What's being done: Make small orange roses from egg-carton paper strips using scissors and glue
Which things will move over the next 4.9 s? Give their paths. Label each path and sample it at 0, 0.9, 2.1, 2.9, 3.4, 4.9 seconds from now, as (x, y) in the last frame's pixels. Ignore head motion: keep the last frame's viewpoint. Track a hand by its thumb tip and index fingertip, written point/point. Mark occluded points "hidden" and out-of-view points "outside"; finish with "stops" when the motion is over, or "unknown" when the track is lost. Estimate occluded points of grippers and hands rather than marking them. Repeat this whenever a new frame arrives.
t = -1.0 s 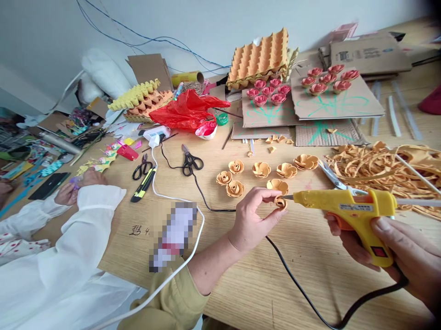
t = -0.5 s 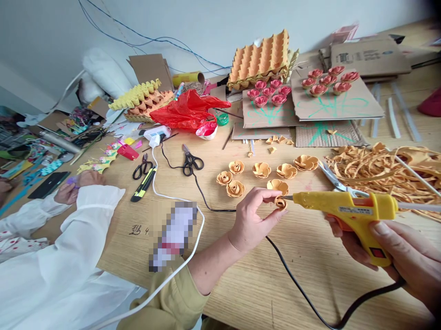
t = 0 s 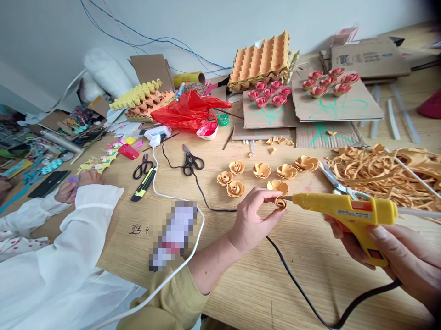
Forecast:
yellow hot glue gun: (351, 214) (352, 218) (347, 219) (341, 228) (355, 223) hidden
right hand: (363, 231)/(332, 234) (363, 239)/(335, 236) (360, 245)/(334, 239) (354, 249)/(337, 245) (368, 243)/(341, 242) unknown

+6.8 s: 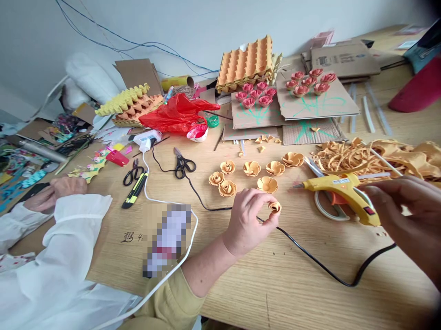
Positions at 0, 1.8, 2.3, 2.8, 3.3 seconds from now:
yellow hot glue gun: (342, 189) hidden hidden hidden (335, 201)
small orange paper rosebud: (275, 207) (269, 199) stops
left hand: (272, 209)/(277, 205) (264, 203)/(269, 193) (268, 203)/(271, 193) stops

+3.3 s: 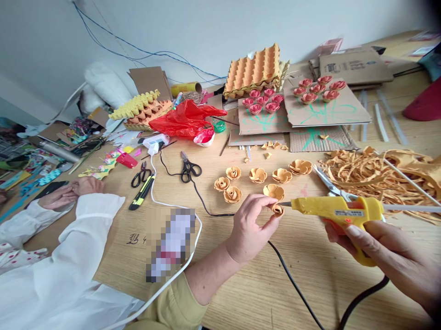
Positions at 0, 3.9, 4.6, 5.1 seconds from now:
yellow hot glue gun: (346, 214) (356, 200) stops
small orange paper rosebud: (278, 210) (282, 219) (295, 232) (296, 234)
left hand: (276, 212)/(278, 204) (284, 225)/(284, 219) (298, 238)/(298, 229) (300, 238)/(299, 233)
right hand: (342, 232)/(327, 239) outside/(417, 226) (304, 234)/(295, 232) (306, 236)/(298, 237)

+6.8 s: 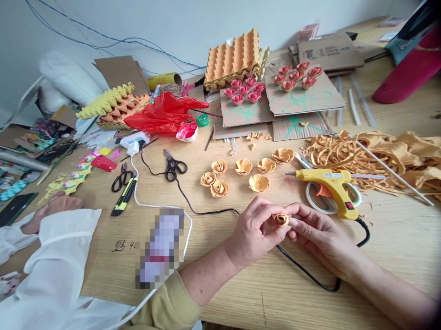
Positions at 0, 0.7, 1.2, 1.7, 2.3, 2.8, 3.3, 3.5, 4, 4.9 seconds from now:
small orange paper rosebud: (281, 220) (276, 217) (271, 210) (272, 215) (279, 221) stops
left hand: (288, 225)/(288, 218) (283, 223)/(283, 215) (280, 217)/(276, 209) (280, 219)/(278, 212) (287, 226)/(287, 218) (291, 228)/(286, 221) (288, 227)/(287, 220) (289, 227)/(286, 218) (291, 227)/(289, 219) (292, 227)/(290, 217)
right hand: (289, 219)/(282, 219) (289, 221)/(276, 209) (309, 219)/(308, 240) (334, 204)/(325, 204) (287, 223)/(281, 220) (288, 222)/(282, 220) (291, 223)/(281, 218) stops

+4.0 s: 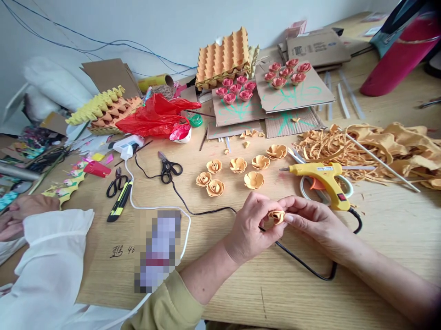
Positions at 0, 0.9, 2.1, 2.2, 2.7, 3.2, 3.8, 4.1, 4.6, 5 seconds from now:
left hand: (286, 221)/(283, 214) (286, 221)/(285, 212) (285, 223)/(284, 212) (285, 224)/(284, 213) (288, 225)/(285, 211) (284, 225)/(276, 204) (270, 205)/(262, 208) (262, 197)/(263, 203) (271, 202)/(263, 207) (260, 197)/(255, 214)

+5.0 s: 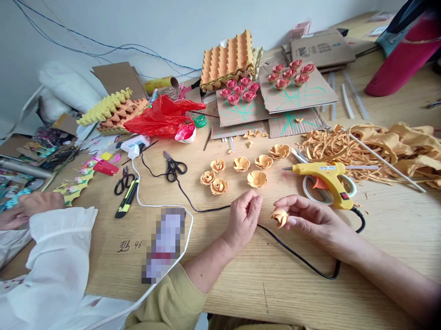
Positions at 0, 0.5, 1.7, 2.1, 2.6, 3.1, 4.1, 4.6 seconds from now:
small orange paper rosebud: (280, 217) (280, 215) (280, 216) (281, 216) (281, 216) (286, 210) (271, 203) (267, 203)
left hand: (263, 195)/(258, 211) (268, 199)/(272, 207) (291, 223)/(286, 212) (292, 225)/(286, 212) (293, 225)/(285, 212) (291, 226)/(284, 202) (278, 211)/(272, 198) (270, 209)/(268, 203)
right hand: (286, 220)/(275, 207) (286, 215)/(278, 205) (287, 215)/(281, 211) (287, 216)/(280, 212) (287, 216)/(279, 212) (292, 206)/(283, 212) (337, 185)/(335, 184) (324, 190)/(341, 192)

